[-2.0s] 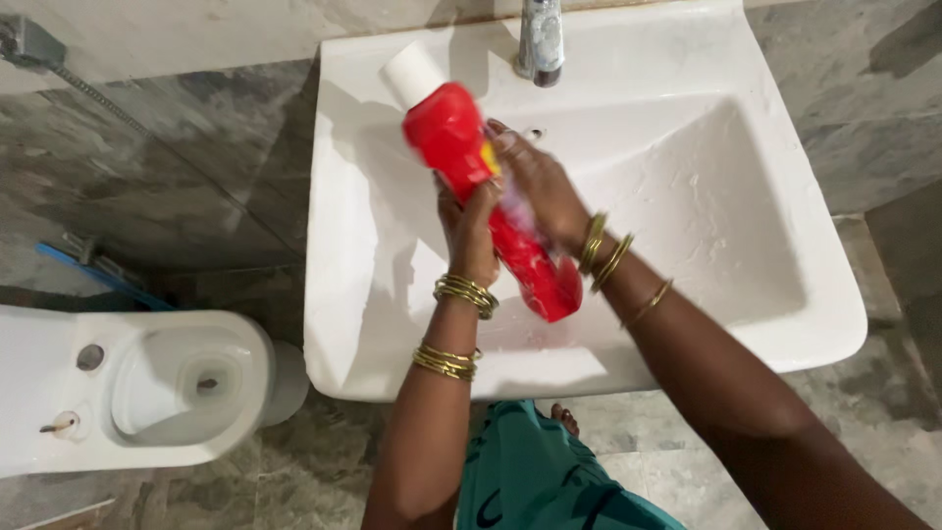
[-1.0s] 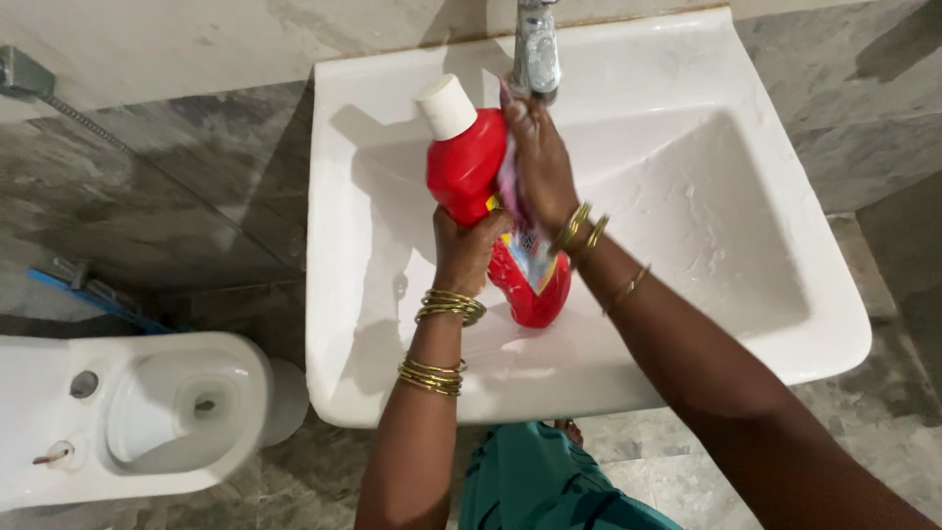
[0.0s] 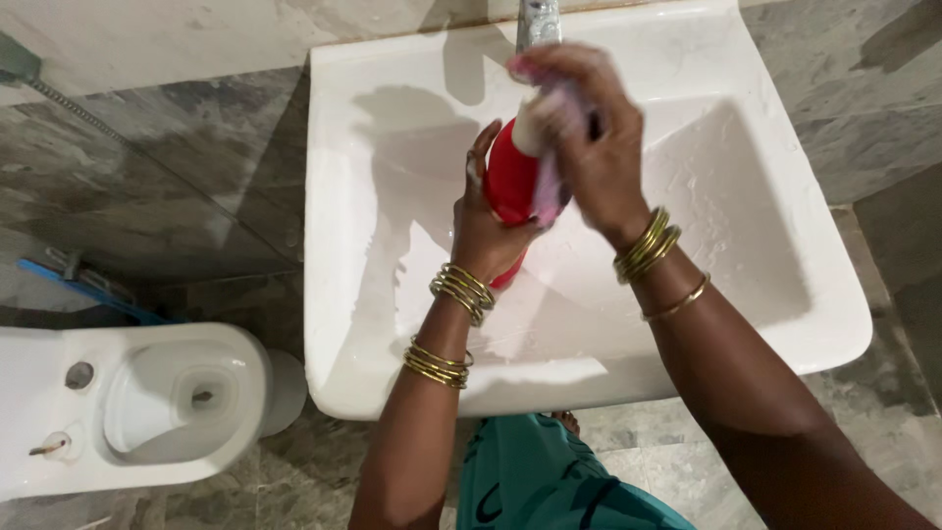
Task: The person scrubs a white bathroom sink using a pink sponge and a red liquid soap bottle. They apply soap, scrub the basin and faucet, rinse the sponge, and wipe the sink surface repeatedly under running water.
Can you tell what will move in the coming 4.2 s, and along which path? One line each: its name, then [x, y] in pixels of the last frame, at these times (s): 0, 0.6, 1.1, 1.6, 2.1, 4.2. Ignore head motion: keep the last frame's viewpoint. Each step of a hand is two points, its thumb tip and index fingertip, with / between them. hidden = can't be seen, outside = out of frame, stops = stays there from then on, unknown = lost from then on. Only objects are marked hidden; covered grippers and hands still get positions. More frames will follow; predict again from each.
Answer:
red cleaner bottle with white cap: [512, 180] [532, 181] [476, 207] [450, 219] [397, 204] [565, 205]
pink sponge: [556, 155] [570, 170] [525, 225] [496, 254] [623, 222] hidden
left hand: [547, 222]/[493, 139] [578, 189]/[539, 133] [484, 182]/[422, 137] [438, 195]/[379, 169] [353, 176]/[290, 169] [510, 155]/[482, 148]
right hand: [537, 104]/[535, 78] [524, 141]/[511, 121] [509, 149]/[496, 170] [496, 189]/[497, 172] [608, 198]/[609, 179] unknown

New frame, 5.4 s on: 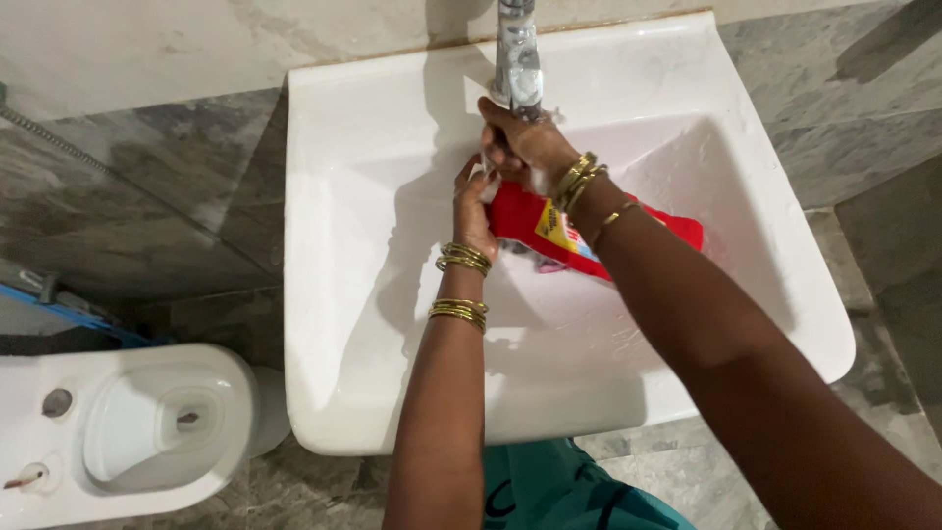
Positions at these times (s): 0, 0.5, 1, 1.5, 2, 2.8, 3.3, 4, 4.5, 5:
red cleaner bottle with white cap: [567, 228] [555, 241] [562, 231] [571, 220] [553, 208] [548, 207] [500, 214] [457, 213] [415, 198] [417, 209]
left hand: [487, 175]/[478, 155] [477, 177]/[477, 180] [493, 172]/[494, 161] [513, 151]/[521, 151] [498, 141]/[495, 134] [467, 138]/[471, 154] [456, 161]/[447, 162] [403, 157]/[386, 144] [383, 143]/[360, 123] [380, 145]/[361, 129]
right hand: [478, 110]/[477, 136] [489, 176]/[481, 169] [498, 131]/[486, 153] [531, 126]/[524, 124] [544, 105]/[546, 101] [513, 196]/[532, 154] [532, 136]/[523, 148] outside [575, 52]/[567, 64] [598, 53]/[591, 56]

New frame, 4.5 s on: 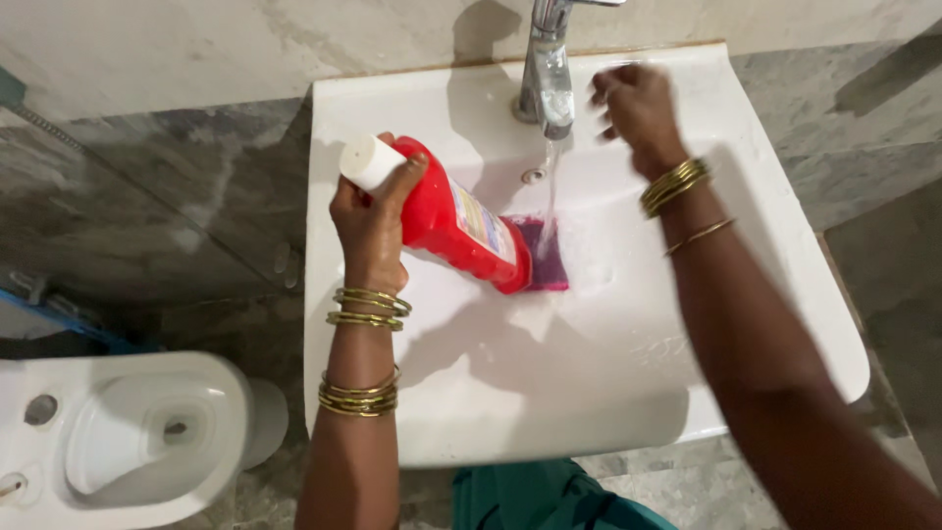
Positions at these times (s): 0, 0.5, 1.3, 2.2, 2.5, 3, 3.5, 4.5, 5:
red cleaner bottle with white cap: [445, 218] [447, 228] [452, 226] [461, 228] [460, 227] [480, 214] [489, 217] [519, 239] [444, 172]
left hand: [418, 163]/[393, 142] [417, 166]/[394, 148] [422, 164]/[400, 149] [421, 170]/[404, 158] [423, 170]/[404, 158] [463, 153]/[443, 144] [444, 160]/[426, 152] [477, 156]/[472, 146] [418, 95]/[393, 76]
right hand: [598, 80]/[589, 91] [620, 82]/[615, 85] [562, 168]/[560, 164] [575, 150]/[559, 144] [585, 112]/[579, 106] [593, 91]/[541, 106] [534, 152]/[535, 170] [561, 159]/[533, 161] [594, 46]/[579, 45]

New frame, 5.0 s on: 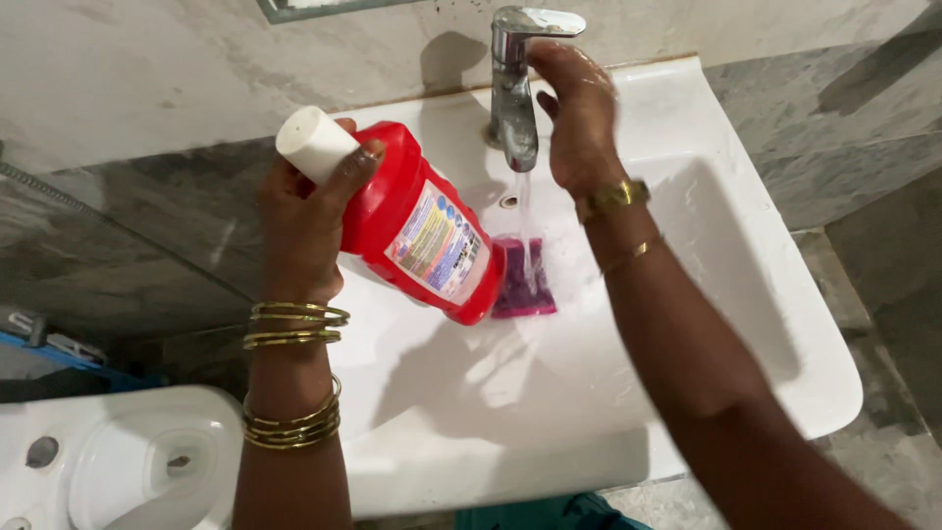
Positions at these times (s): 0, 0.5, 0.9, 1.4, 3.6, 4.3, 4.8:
red cleaner bottle with white cap: [405, 224] [412, 247] [405, 277] [405, 280] hidden [343, 96] [343, 96]
chrome faucet lever: [539, 22] [539, 22] [524, 31] [496, 49] [505, 28] [540, 46] [554, 37]
left hand: [370, 154]/[348, 133] [384, 194]/[356, 166] [386, 227]/[360, 200] [402, 231]/[375, 206] unknown
right hand: [556, 81]/[541, 81] [478, 157]/[488, 121] [538, 28]/[564, 7] [490, 86]/[515, 48] [509, 68]/[525, 55] [572, 64]/[578, 62] [527, 184]/[524, 178]

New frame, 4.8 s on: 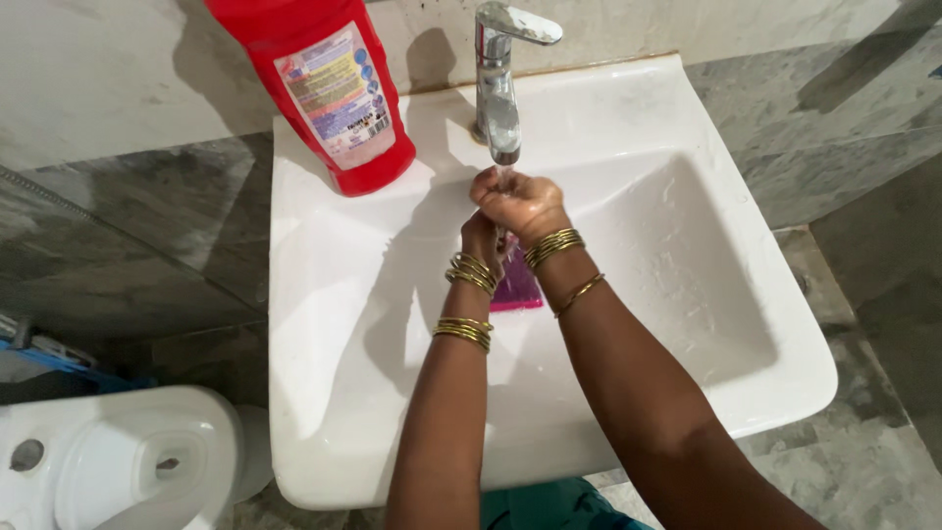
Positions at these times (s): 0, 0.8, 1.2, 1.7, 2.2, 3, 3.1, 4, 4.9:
left hand: [499, 209]/[512, 212] [503, 174]/[497, 165] [530, 180]/[529, 162] [538, 168]/[537, 167] [468, 178]/[470, 177] [514, 174]/[523, 174] [512, 172]/[521, 172] [517, 171]/[531, 165] [487, 171]/[498, 158]
right hand: [511, 175]/[508, 167] [505, 196]/[488, 192] [548, 82]/[543, 76] [560, 106]/[558, 82] [493, 198]/[483, 204] [571, 98]/[563, 77] [608, 94]/[606, 71] [560, 94]/[543, 88] [551, 140]/[574, 96]

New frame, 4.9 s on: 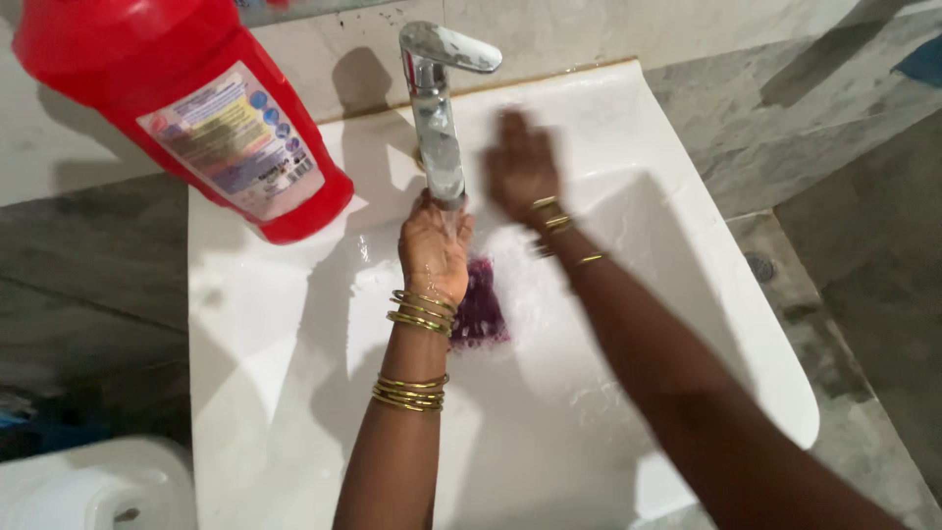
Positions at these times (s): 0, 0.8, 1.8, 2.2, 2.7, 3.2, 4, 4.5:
pink sponge: [480, 305] [480, 305] [480, 305] [457, 301] [561, 191] [509, 125] [493, 128] [505, 135]
chrome faucet lever: [450, 46] [450, 46] [418, 128] [423, 62] stops
left hand: [427, 198]/[439, 180] [434, 218]/[431, 216] [438, 222]/[445, 211] [433, 179]/[418, 165] [469, 129]/[405, 105] [462, 128]/[398, 100] [453, 135]/[395, 105] [462, 141]/[406, 106]
right hand: [496, 154]/[518, 105] [439, 241]/[438, 236] [423, 122]/[436, 123] [438, 338]/[434, 292] [576, 209]/[562, 189] [536, 123]/[530, 101] [502, 148]/[516, 129] [531, 151]/[522, 126]

